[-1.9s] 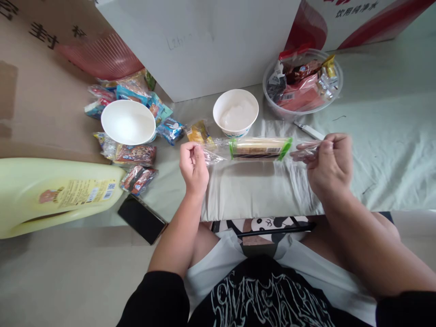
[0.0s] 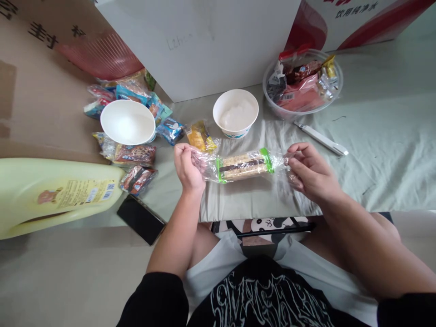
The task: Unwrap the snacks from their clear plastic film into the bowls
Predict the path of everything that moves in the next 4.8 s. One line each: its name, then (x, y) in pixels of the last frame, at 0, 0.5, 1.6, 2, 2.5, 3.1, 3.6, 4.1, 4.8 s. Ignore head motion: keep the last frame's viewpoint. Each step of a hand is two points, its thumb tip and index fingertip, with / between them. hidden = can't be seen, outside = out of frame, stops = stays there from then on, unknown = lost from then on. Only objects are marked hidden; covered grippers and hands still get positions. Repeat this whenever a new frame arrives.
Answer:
green-edged wafer snack packs: (245, 166) (254, 172) (254, 175) (257, 180) (265, 184) (263, 184) (254, 181) (253, 186) (250, 181)
clear plastic film: (244, 167) (254, 173) (257, 174) (260, 179) (267, 182) (264, 179) (260, 169) (251, 170) (248, 169)
left hand: (188, 148)/(189, 152) (229, 174)/(228, 165) (240, 174)/(239, 164) (249, 191)/(248, 170) (256, 190)/(250, 178) (246, 178)/(252, 180) (240, 170)/(242, 172) (231, 163)/(233, 164) (224, 174)/(233, 159)
right hand: (286, 158)/(289, 154) (291, 165)/(286, 169) (283, 171)/(275, 150) (280, 168)/(279, 171) (283, 162)/(287, 165) (279, 164)/(284, 168) (260, 187)/(259, 178) (257, 197)/(252, 177) (268, 178)/(259, 176)

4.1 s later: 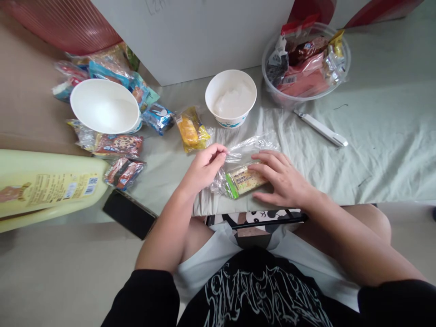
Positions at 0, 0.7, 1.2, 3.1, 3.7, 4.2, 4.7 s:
green-edged wafer snack packs: (249, 179) (246, 174) (248, 170) outside (324, 40) (318, 59) (318, 59)
clear plastic film: (247, 162) (243, 162) (243, 159) (254, 163) (230, 128) (227, 133) (225, 122)
left hand: (225, 154)/(227, 155) (217, 167)/(227, 150) (215, 163)/(223, 145) (211, 164)/(221, 148) (218, 161)/(224, 149) (216, 162)/(223, 150) (213, 161)/(220, 149)
right hand: (252, 190)/(247, 170) (264, 170)/(255, 169) (271, 186)/(267, 192) (392, 34)/outside (334, 50)/(340, 39) (314, 39)/(308, 6) (336, 75)/(342, 50)

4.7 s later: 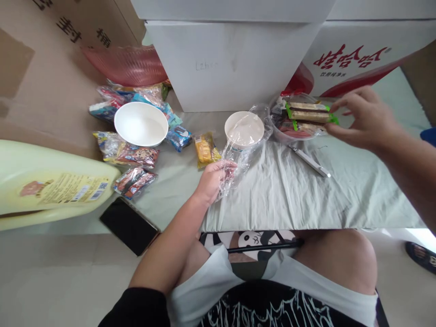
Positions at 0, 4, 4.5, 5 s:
clear plastic film: (241, 147) (249, 152) (245, 152) (246, 149)
left hand: (228, 177)/(235, 167) (233, 172)/(239, 168) (233, 172)/(238, 170) (241, 184)/(248, 180)

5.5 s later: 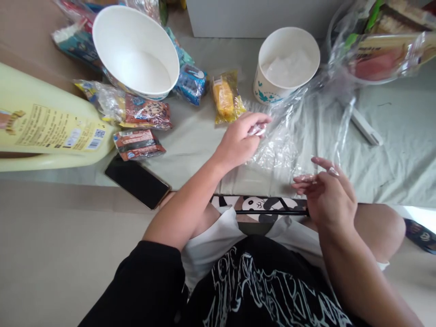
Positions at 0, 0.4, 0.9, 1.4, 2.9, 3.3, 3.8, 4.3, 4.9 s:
clear plastic film: (310, 127) (255, 180) (274, 182) (284, 175) (350, 153) (325, 153) (315, 152) (308, 148) (306, 149)
left hand: (256, 141)/(274, 127) (250, 155)/(272, 149) (261, 162)/(276, 162) (244, 134)/(260, 135) (299, 164)/(295, 169) (284, 129)/(271, 144) (285, 137)/(279, 142) (268, 124)/(260, 110) (265, 136)/(271, 133)
right hand: (315, 170)/(312, 162) (306, 224)/(298, 212) (294, 181)/(289, 177) (308, 206)/(303, 204) (404, 175)/(395, 178) (411, 155)/(404, 162) (361, 165)/(373, 159) (350, 166)/(365, 163) (356, 168)/(351, 161)

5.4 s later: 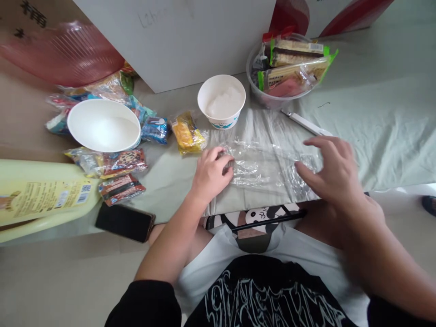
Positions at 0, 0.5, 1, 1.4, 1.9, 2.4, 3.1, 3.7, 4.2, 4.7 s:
clear plastic film: (264, 169) (255, 177) (263, 155) (250, 160) (250, 154) (247, 156) (248, 163) (244, 165) (252, 197) (255, 182)
left hand: (227, 166)/(232, 159) (230, 169)/(236, 156) (235, 158)/(216, 132) (237, 162)/(227, 137) (231, 165)/(241, 151) (228, 160)/(234, 155) (216, 144)/(222, 141) (237, 152)/(234, 156) (253, 167)/(250, 177) (238, 157)/(242, 148)
right hand: (300, 160)/(305, 147) (260, 172)/(264, 175) (258, 146)/(265, 150) (251, 156)/(265, 124) (257, 160)/(250, 154) (256, 159)/(250, 145) (255, 155)/(264, 160) (277, 140)/(288, 125) (257, 168)/(262, 171) (263, 156)/(269, 157)

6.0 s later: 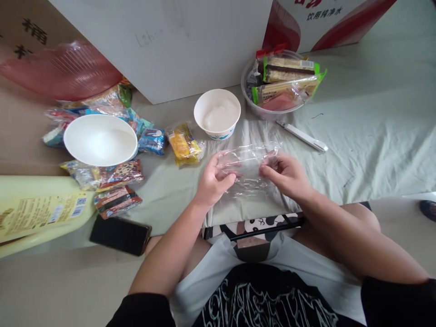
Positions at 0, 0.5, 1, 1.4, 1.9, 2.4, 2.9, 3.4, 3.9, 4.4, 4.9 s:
clear plastic film: (249, 169) (244, 170) (245, 174) (244, 177) (241, 160) (248, 185) (246, 172) (247, 183) (249, 174) (257, 125) (205, 125)
left hand: (239, 174)/(230, 155) (232, 167)/(223, 175) (226, 169)/(226, 162) (215, 164)/(221, 171) (219, 164)/(215, 154) (249, 190)/(250, 181) (244, 172)/(239, 175) (238, 176)/(239, 177) (244, 181)/(241, 168) (244, 186)/(246, 188) (244, 196)/(246, 198)
right hand: (257, 168)/(263, 169) (252, 175)/(259, 176) (260, 174)/(259, 173) (275, 166)/(260, 178) (260, 164)/(268, 170) (255, 173)/(260, 171) (247, 175)/(255, 178) (258, 172)/(254, 177) (256, 175)/(254, 171) (260, 131)/(269, 131) (193, 124)/(201, 125)

